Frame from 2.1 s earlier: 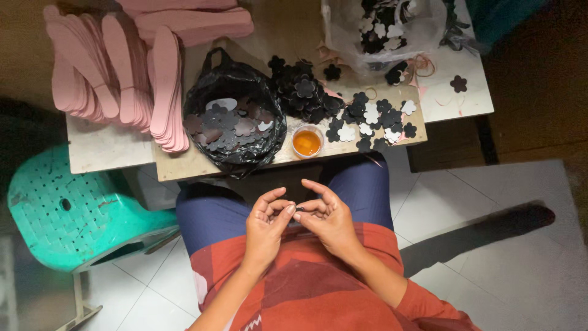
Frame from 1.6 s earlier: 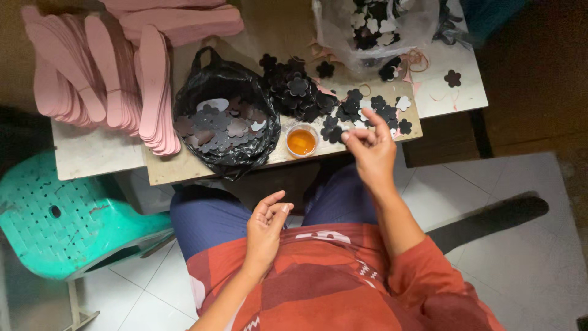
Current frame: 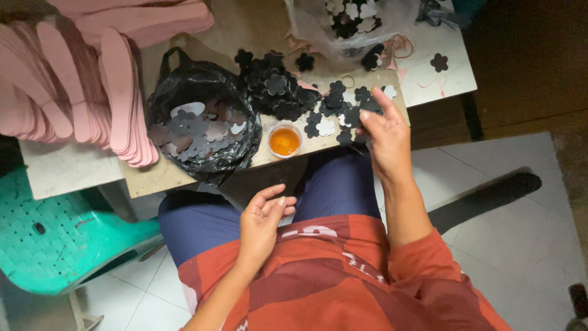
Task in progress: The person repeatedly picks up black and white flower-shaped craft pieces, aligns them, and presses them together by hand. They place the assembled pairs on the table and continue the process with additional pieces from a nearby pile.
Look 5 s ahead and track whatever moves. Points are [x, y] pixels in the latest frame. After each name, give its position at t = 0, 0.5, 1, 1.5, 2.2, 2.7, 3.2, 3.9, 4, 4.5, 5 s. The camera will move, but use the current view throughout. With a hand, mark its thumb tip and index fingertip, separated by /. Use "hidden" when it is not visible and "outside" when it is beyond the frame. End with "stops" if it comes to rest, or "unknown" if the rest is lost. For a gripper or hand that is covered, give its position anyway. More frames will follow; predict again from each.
small black flower with white back: [362, 131] [292, 194] [290, 195] [291, 197] [288, 195] [293, 202] [293, 200] [286, 175] stops
pinkish-brown flower cutout: [216, 131] [216, 131] [216, 131] [216, 131] [216, 131] [216, 131] [216, 131] [201, 108] [199, 104] [187, 86] [205, 115]
left hand: [282, 200]/[283, 187] [288, 193]/[284, 176] [283, 198]/[277, 178] [287, 201]/[282, 179] [279, 200]/[272, 177] [283, 203]/[278, 179] [286, 201]/[282, 178] [233, 103]/[226, 92] [232, 91]/[213, 75] [211, 115]/[208, 102] [200, 129]/[197, 127]
right hand: [364, 115]/[374, 91] [308, 210]/[311, 174] [317, 201]/[303, 196] [304, 206]/[293, 197] [349, 194]/[335, 190] [304, 201]/[306, 178] [302, 199]/[305, 184] [299, 181]/[309, 148] stops

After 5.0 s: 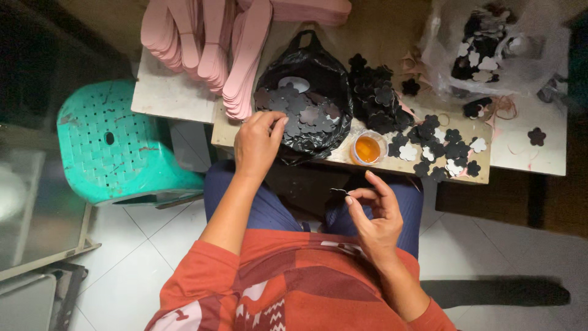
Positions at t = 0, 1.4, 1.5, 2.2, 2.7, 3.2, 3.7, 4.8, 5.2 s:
small black flower with white back: [339, 191] [335, 192] [335, 193] [340, 198] [343, 199] [337, 206] [335, 205] [336, 200] [339, 190]
dark brown flower cutout: hidden [303, 108] [302, 116] [316, 195] [329, 196] [333, 205] [332, 205] [335, 199] [337, 190]
left hand: [285, 121]/[283, 118] [294, 101]/[305, 98] [303, 118]/[310, 114] [323, 195]/[319, 191] [317, 183]/[336, 180] [320, 186]/[339, 186] [319, 185]/[338, 185] [332, 199]/[337, 178] [338, 196]/[329, 165]

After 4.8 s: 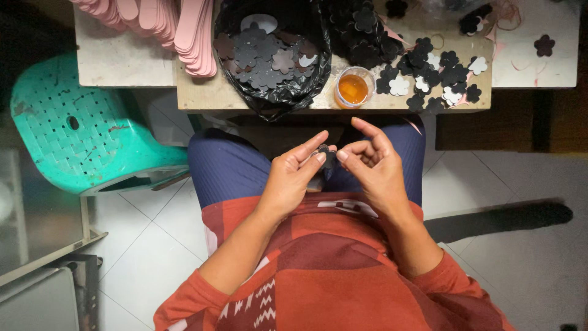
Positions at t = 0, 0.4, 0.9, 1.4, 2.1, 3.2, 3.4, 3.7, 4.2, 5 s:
small black flower with white back: [328, 156] [330, 145] [337, 156] [328, 144] [333, 147] [362, 27] stops
dark brown flower cutout: [326, 156] [328, 146] [335, 157] [327, 145] [332, 147] [362, 28] stops
small black flower with white back: hidden hidden hidden hidden hidden hidden hidden hidden [435, 66] [349, 149]
left hand: [323, 157]/[326, 133] [328, 152]/[315, 120] [335, 162]/[326, 130] [324, 147]/[318, 123] [326, 147]/[323, 129] [292, 151]/[294, 136] [295, 154]/[297, 141] [312, 156]/[314, 145] [310, 159]/[311, 146] [345, 154]/[343, 133]
right hand: [342, 154]/[355, 122] [339, 151]/[354, 119] [351, 143]/[356, 112] [342, 154]/[350, 118] [334, 157]/[348, 121] [421, 47]/[463, 16] [446, 70]/[477, 45] [405, 72]/[444, 31] [432, 61]/[459, 32] [361, 152]/[379, 118]

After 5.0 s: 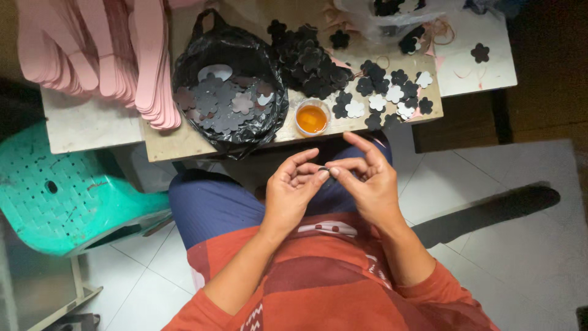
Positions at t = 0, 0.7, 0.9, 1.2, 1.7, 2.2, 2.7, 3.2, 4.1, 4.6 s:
small black flower with white back: [324, 169] [308, 169] [309, 170] [302, 169] [305, 168] [305, 169] [305, 169] [298, 167] [301, 166] [298, 169]
left hand: [322, 175]/[317, 154] [300, 173]/[297, 162] [300, 172]/[296, 160] [290, 167]/[285, 148] [299, 175]/[282, 145] [300, 174]/[284, 145] [297, 173]/[281, 144] [290, 170]/[272, 142] [296, 168]/[288, 145] [291, 172]/[285, 151]
right hand: [336, 171]/[348, 136] [316, 169]/[341, 125] [318, 173]/[343, 128] [348, 160]/[335, 147] [332, 180]/[319, 172] [322, 184]/[309, 170] [329, 182]/[317, 171] [368, 166]/[353, 159] [337, 136]/[333, 121] [309, 134]/[321, 117]

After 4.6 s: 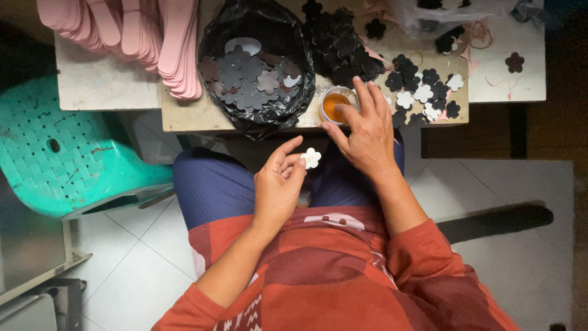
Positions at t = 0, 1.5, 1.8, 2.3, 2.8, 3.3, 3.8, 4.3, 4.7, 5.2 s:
small black flower with white back: [311, 158] [313, 157] [316, 159] [312, 158] [323, 164] [327, 153] [319, 160] stops
left hand: [303, 160]/[299, 139] [306, 159]/[300, 136] [310, 161]/[305, 137] [305, 160]/[298, 134] [315, 163]/[308, 138] [250, 87]/[246, 82] [272, 82]/[267, 64] [258, 78]/[248, 57] [259, 102]/[262, 87] [274, 80]/[265, 70]
right hand: [326, 125]/[340, 108] [332, 175]/[322, 162] [329, 172]/[321, 158] [382, 189]/[369, 179] [333, 167]/[344, 141] [340, 157]/[353, 131] [331, 166]/[342, 139] [328, 168]/[336, 141] stops

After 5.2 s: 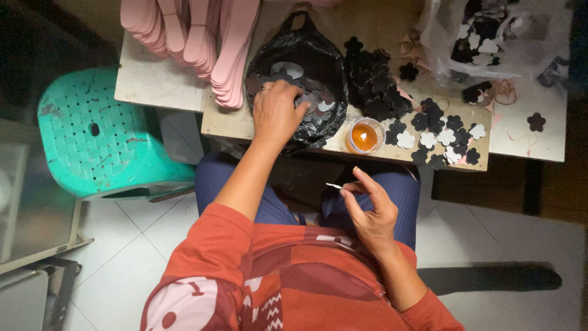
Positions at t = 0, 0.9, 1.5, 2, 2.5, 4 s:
small black flower with white back: [334, 186] [333, 185] [339, 183] [339, 193] [330, 200] [329, 205]
dark brown flower cutout: hidden hidden [305, 181] [323, 192] [325, 198] [327, 206]
left hand: [306, 105]/[299, 95] [279, 71]/[281, 60] [305, 175]/[308, 170] [317, 183]/[327, 177] [311, 180]/[330, 181] [324, 199]/[311, 173]
right hand: [344, 192]/[357, 169] [343, 191]/[355, 167] [349, 190]/[365, 162] [351, 197]/[359, 171] [345, 200]/[351, 171] [337, 204]/[343, 173]

